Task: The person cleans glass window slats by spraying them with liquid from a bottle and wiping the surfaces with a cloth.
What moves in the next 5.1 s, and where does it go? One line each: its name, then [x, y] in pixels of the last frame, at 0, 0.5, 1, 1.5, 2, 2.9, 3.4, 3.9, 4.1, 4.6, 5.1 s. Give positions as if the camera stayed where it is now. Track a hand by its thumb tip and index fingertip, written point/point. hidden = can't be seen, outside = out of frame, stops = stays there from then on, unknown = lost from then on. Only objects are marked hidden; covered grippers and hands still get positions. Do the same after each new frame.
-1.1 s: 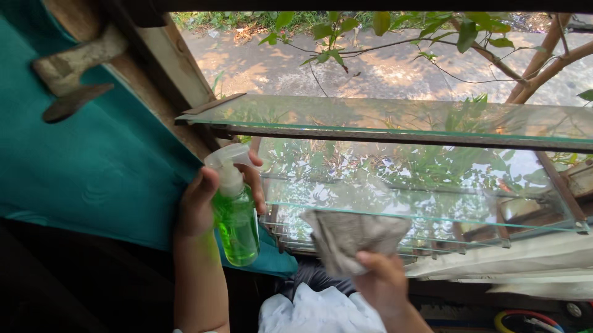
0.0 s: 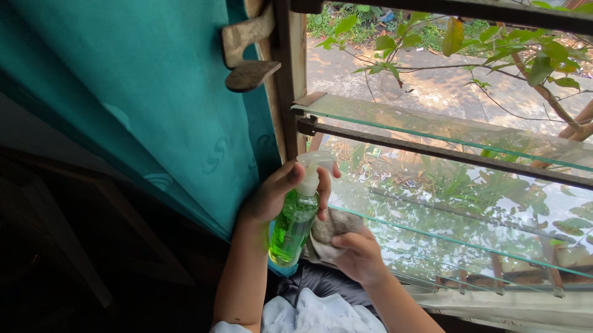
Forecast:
spray bottle with green liquid: [296, 213] [294, 213] [285, 260] [312, 260] [404, 229] [433, 226] [427, 229] [417, 229] [415, 227] [426, 228] [413, 266]
grey cleaning cloth: [334, 233] [571, 248] [347, 188] [431, 204] outside outside outside outside [527, 234] [560, 193] [563, 245]
left hand: [293, 165]/[334, 180] [278, 183]/[324, 178] [260, 263]/[304, 227] [292, 254]/[327, 226] [402, 207]/[416, 191] [438, 184]/[450, 194] [432, 185]/[442, 196] [418, 182]/[433, 191] [416, 179]/[431, 189] [432, 180]/[444, 187] [409, 232]/[426, 219]
right hand: [345, 244]/[333, 218] [544, 295]/[550, 264] [345, 228]/[350, 187] [429, 224]/[436, 205] outside outside outside outside [509, 251]/[517, 232] [523, 202]/[522, 189] [547, 267]/[563, 241]

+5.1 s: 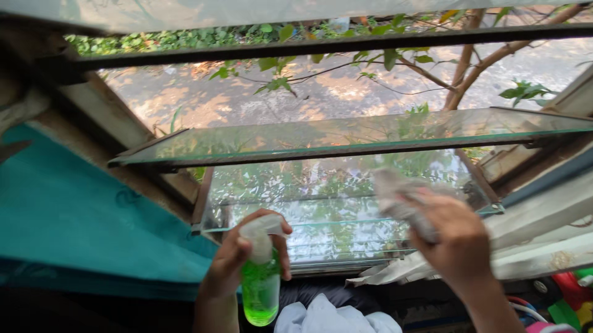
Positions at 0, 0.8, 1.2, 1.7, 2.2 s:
spray bottle with green liquid: [260, 272] outside outside [302, 326] [251, 282]
grey cleaning cloth: [408, 201] [453, 200] [368, 262] [380, 265] [322, 171]
left hand: [236, 246]/[279, 222] [193, 312]/[241, 276] [329, 310]/[341, 298] [328, 292]/[327, 283] [258, 259]/[272, 232]
right hand: [404, 224]/[406, 198] [441, 222]/[452, 209] [398, 249]/[379, 244] [415, 251]/[400, 241] [350, 181]/[323, 165]

